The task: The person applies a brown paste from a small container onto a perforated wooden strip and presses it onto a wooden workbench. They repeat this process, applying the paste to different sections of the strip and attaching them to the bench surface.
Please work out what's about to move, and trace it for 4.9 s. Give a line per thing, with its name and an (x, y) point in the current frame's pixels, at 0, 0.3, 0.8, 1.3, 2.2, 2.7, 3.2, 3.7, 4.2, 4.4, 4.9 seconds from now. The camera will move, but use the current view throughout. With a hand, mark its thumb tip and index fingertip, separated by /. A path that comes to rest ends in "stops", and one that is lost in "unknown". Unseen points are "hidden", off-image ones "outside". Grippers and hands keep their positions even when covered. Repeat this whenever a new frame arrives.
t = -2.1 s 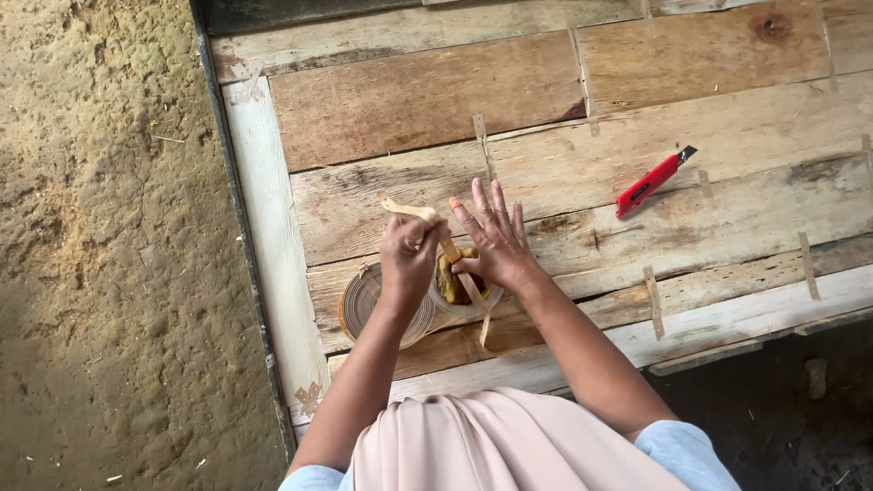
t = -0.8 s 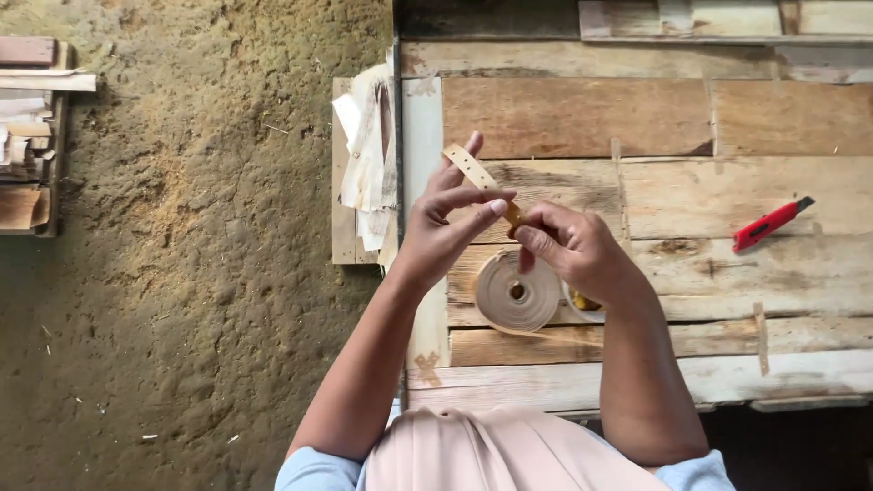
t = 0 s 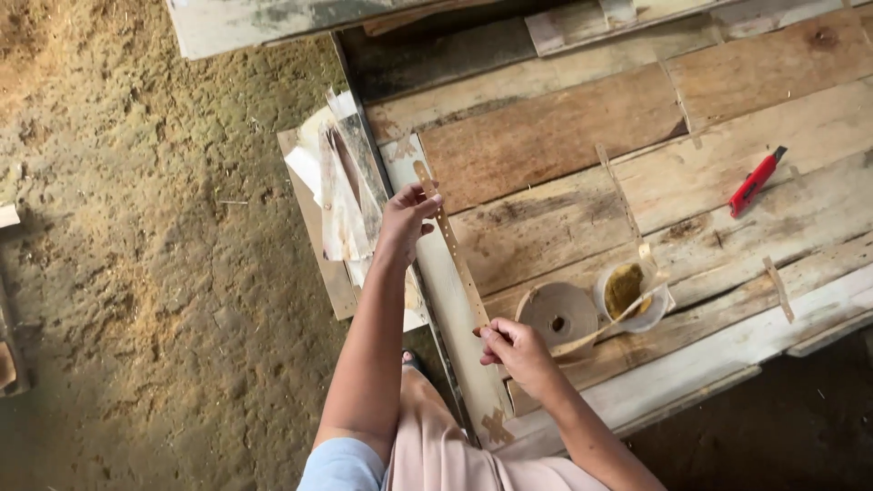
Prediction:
long perforated tan tape strip: (461, 269) (450, 232) (445, 202) (442, 205) (446, 208) (450, 223) (458, 245) (462, 255) (465, 262) (465, 267) (479, 299)
left hand: (439, 198)/(436, 185) (423, 147)/(424, 147) (415, 122)/(407, 123) (413, 122)/(399, 110) (425, 142)/(418, 115) (426, 163)/(429, 140) (440, 186)/(428, 144) (452, 201)/(441, 166) (459, 220)/(450, 194) stops
right hand: (483, 330)/(481, 338) (470, 292)/(474, 294) (459, 261)/(465, 267) (456, 257)/(462, 264) (456, 253)/(463, 265) (459, 265)/(464, 272) (465, 274)/(463, 288) (464, 273)/(460, 289) (464, 274)/(461, 289) (467, 282)/(463, 292) (488, 329)/(487, 331)

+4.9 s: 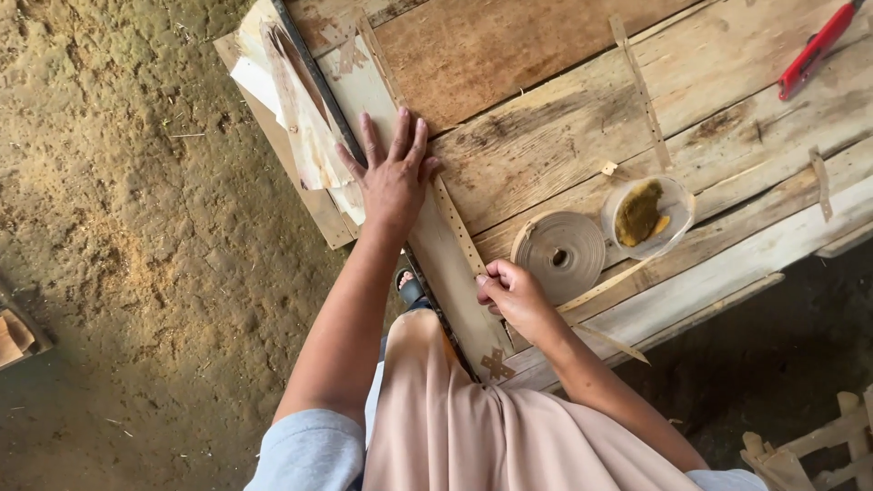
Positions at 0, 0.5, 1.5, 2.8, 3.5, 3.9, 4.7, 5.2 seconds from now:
long perforated tan tape strip: (468, 245) (474, 263) (487, 291) (505, 304) (506, 314) (492, 308) (494, 303) (507, 322)
left hand: (440, 158)/(423, 121) (442, 172)/(429, 135) (464, 219)/(455, 180) (466, 229)/(450, 191) (491, 307)/(468, 292) (486, 310)/(465, 293) (483, 261)/(473, 228) (486, 259)/(470, 222)
right hand: (480, 277)/(480, 278) (476, 285)/(474, 296) (492, 310)/(492, 316) (597, 235)/(631, 198) (514, 298)/(514, 269) (476, 282)/(484, 253) (484, 292)/(492, 271) (504, 330)/(513, 311)

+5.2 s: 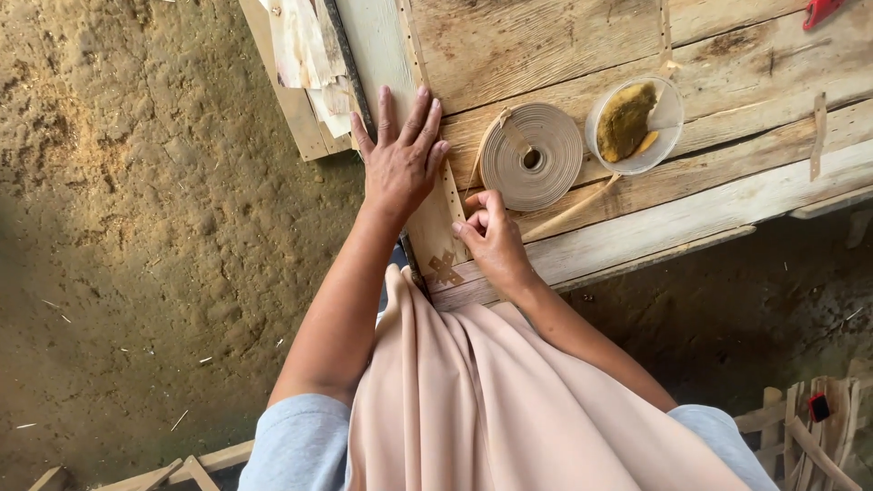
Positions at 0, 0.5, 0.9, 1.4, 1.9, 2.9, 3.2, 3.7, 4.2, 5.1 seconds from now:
long perforated tan tape strip: (456, 207) (466, 226) (485, 250) (492, 253) (505, 253) (519, 277) (519, 277) (470, 235) (457, 229) (466, 240)
roll of tan perforated tape: (531, 157) (531, 157) (530, 157) (533, 136) (525, 121) stops
left hand: (448, 143)/(438, 99) (453, 142)/(444, 95) (521, 152)/(498, 104) (527, 140)/(495, 110) (486, 202)/(474, 189) (557, 116)/(542, 80) (540, 126)/(545, 94) (456, 198)/(448, 202) (454, 203)/(445, 202) (453, 205)/(444, 201)
right hand: (454, 224)/(467, 207) (480, 265)/(486, 249) (488, 267)/(487, 249) (493, 270)/(496, 262) (505, 266)/(514, 262) (593, 179)/(623, 144) (585, 145)/(626, 100) (489, 222)/(490, 196) (457, 231)/(467, 201) (469, 269)/(472, 250)

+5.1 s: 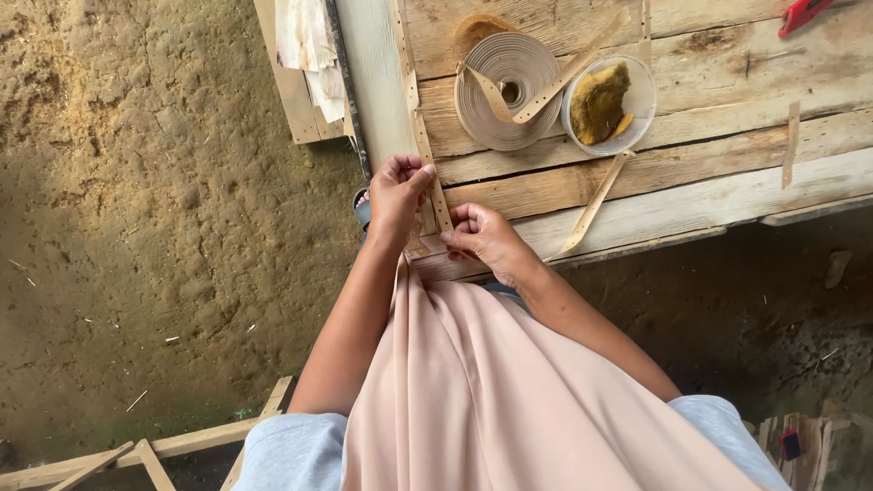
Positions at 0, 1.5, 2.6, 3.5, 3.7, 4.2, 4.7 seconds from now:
long perforated tan tape strip: (439, 205) (444, 236) (454, 229) (442, 228) (444, 227) (443, 217) (436, 188)
left hand: (430, 169)/(421, 165) (456, 225)/(451, 237) (461, 248)/(448, 228) (442, 269)/(437, 260) (442, 274)/(439, 266) (407, 195)/(414, 183) (421, 74)/(423, 35)
right hand: (440, 236)/(446, 219) (451, 260)/(465, 244) (451, 197)/(462, 171) (440, 222)/(453, 206) (442, 237)/(455, 215) (446, 253)/(459, 237) (443, 253)/(460, 233)

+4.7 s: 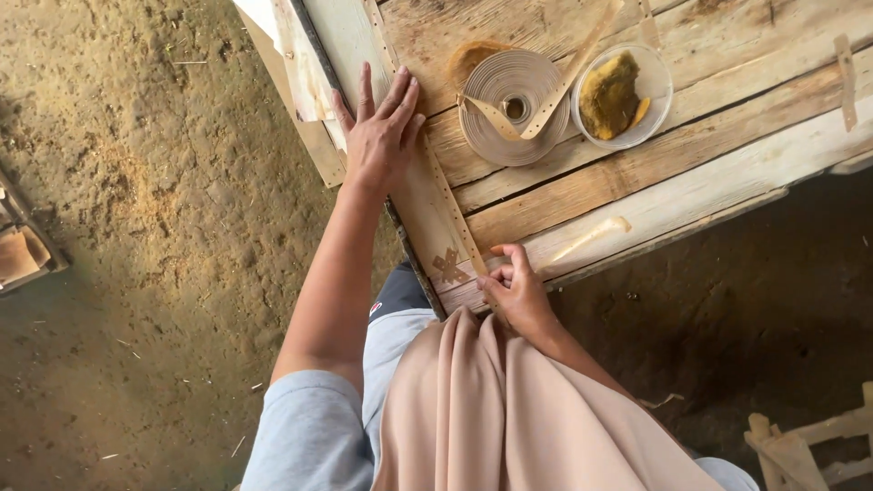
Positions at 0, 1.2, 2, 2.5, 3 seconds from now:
long perforated tan tape strip: (458, 221) (456, 222) (463, 238) (467, 249) (471, 254)
left hand: (422, 116)/(416, 80) (441, 164)/(437, 109) (448, 192)/(456, 155) (457, 214)/(463, 177) (467, 234)/(467, 188)
right hand: (479, 279)/(492, 256) (476, 277)/(483, 237) stops

